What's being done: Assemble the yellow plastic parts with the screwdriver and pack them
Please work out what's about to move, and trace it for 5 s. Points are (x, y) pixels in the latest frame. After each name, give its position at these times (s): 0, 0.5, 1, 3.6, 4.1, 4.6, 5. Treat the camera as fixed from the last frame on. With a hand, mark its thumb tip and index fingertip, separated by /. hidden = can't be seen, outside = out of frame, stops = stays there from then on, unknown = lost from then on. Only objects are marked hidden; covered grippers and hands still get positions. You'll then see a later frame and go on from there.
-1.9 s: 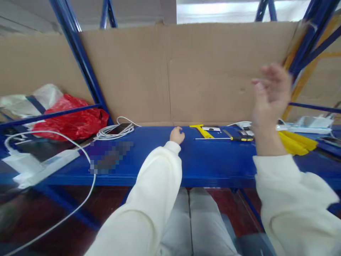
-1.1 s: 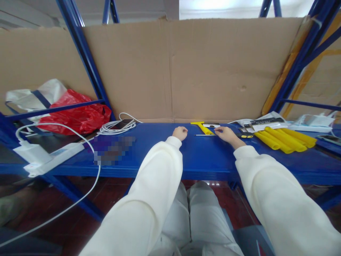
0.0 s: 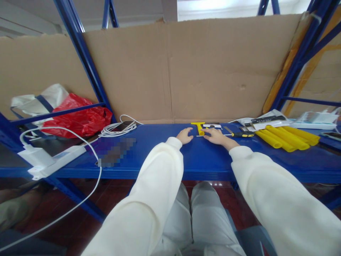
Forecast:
yellow plastic scraper handle: (200, 129) (195, 129) (190, 132) stops
metal scraper blade: (228, 130) (228, 130) (228, 130) (224, 122) (194, 129) stops
left hand: (191, 137)/(194, 129) (191, 137)/(193, 131) (183, 130)/(182, 130) (185, 136)/(189, 132) (186, 136)/(190, 132) stops
right hand: (204, 135)/(199, 130) (200, 137)/(192, 133) (211, 131)/(206, 130) (226, 126)/(229, 125) (196, 133)/(200, 131) (199, 136)/(200, 136) (200, 134)/(202, 135)

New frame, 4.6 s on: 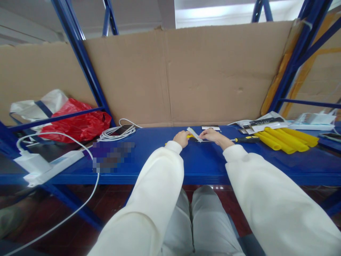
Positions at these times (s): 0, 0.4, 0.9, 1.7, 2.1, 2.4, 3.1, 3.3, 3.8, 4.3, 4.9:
yellow plastic scraper handle: (189, 137) (189, 136) (189, 136) (192, 136) (193, 136) (193, 136) (193, 135) (194, 135) (198, 135) (198, 135) (195, 134)
metal scraper blade: (194, 134) (195, 132) (196, 132) (198, 133) (198, 132) (198, 132) (198, 132) (200, 132) (205, 134) (205, 134) (201, 132)
left hand: (187, 138)/(191, 135) (188, 138)/(191, 135) (187, 138)/(191, 134) (190, 139)/(197, 134) (191, 139)/(197, 134) (191, 139)/(197, 133) (191, 138)/(198, 132) (193, 138)/(199, 131) (195, 139)/(204, 132) (195, 139)/(204, 133) (193, 137)/(200, 131)
right hand: (198, 139)/(200, 138) (199, 137)/(202, 137) (199, 137)/(202, 138) (199, 137)/(201, 138) (198, 138)/(200, 138) (198, 138)/(201, 138) (197, 135)/(200, 137) (197, 131)/(200, 134) (198, 128)/(202, 131) (198, 129)/(203, 131) (206, 129)/(208, 131)

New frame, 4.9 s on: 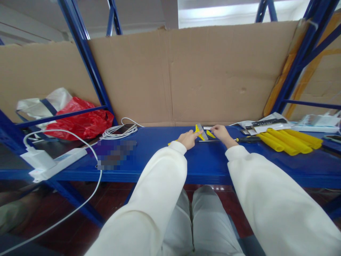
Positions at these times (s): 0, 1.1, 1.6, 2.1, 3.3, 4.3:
yellow plastic clamp plate: (210, 134) (209, 133) (211, 129) (212, 128) (202, 133) (202, 135)
right hand: (208, 129)/(209, 132) (216, 134)/(213, 137) (214, 127)/(213, 129) (211, 126)/(213, 125) (195, 127)/(203, 132) (226, 131)/(223, 127)

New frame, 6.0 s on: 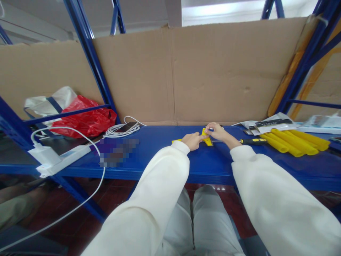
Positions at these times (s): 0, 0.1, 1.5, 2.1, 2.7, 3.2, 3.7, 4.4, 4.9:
left hand: (200, 140)/(208, 137) (200, 140)/(208, 137) (198, 138)/(202, 133) (196, 138)/(199, 131) stops
right hand: (203, 131)/(205, 132) (203, 131)/(205, 132) (203, 131)/(203, 132) (201, 134)/(202, 135) (228, 134)/(223, 131) (227, 134)/(223, 131) (226, 134)/(223, 131) (227, 136)/(225, 136) (224, 134)/(221, 135)

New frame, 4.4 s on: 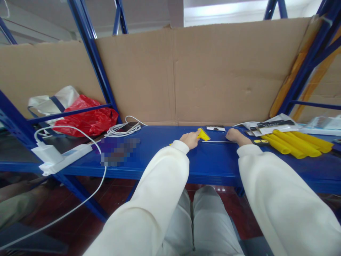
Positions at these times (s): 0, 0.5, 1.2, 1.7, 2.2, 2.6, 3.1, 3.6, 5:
yellow plastic scraper handle: (199, 136) (199, 135) (192, 132) (192, 141) (191, 141) (191, 141) (191, 141) (191, 141) (186, 141)
yellow plastic clamp plate: (204, 134) (203, 134) (197, 117) (197, 126) (196, 127) (197, 127) (197, 127) (198, 126) (186, 130)
left hand: (198, 139)/(200, 131) (197, 138)/(199, 131) (197, 126)/(200, 124) (200, 134)/(201, 132) (200, 135)/(199, 132) (199, 134)/(199, 131) (200, 134)/(200, 131) (201, 134)/(200, 130) (191, 134)/(190, 133)
right hand: (228, 136)/(226, 136) (225, 135)/(222, 136) (205, 126)/(210, 126) (199, 131)/(203, 130) (199, 131)/(203, 131) (200, 130)/(203, 131) (200, 130)/(204, 130) (202, 129)/(203, 125) unknown

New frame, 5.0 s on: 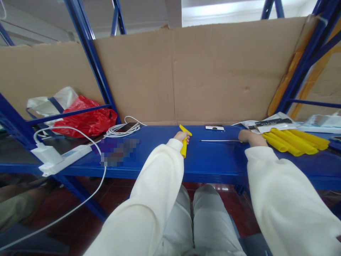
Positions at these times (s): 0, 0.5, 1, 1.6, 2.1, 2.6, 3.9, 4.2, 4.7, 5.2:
black and yellow screwdriver: hidden (235, 139) (235, 138) (229, 136) (225, 135) (221, 128) (222, 124) stops

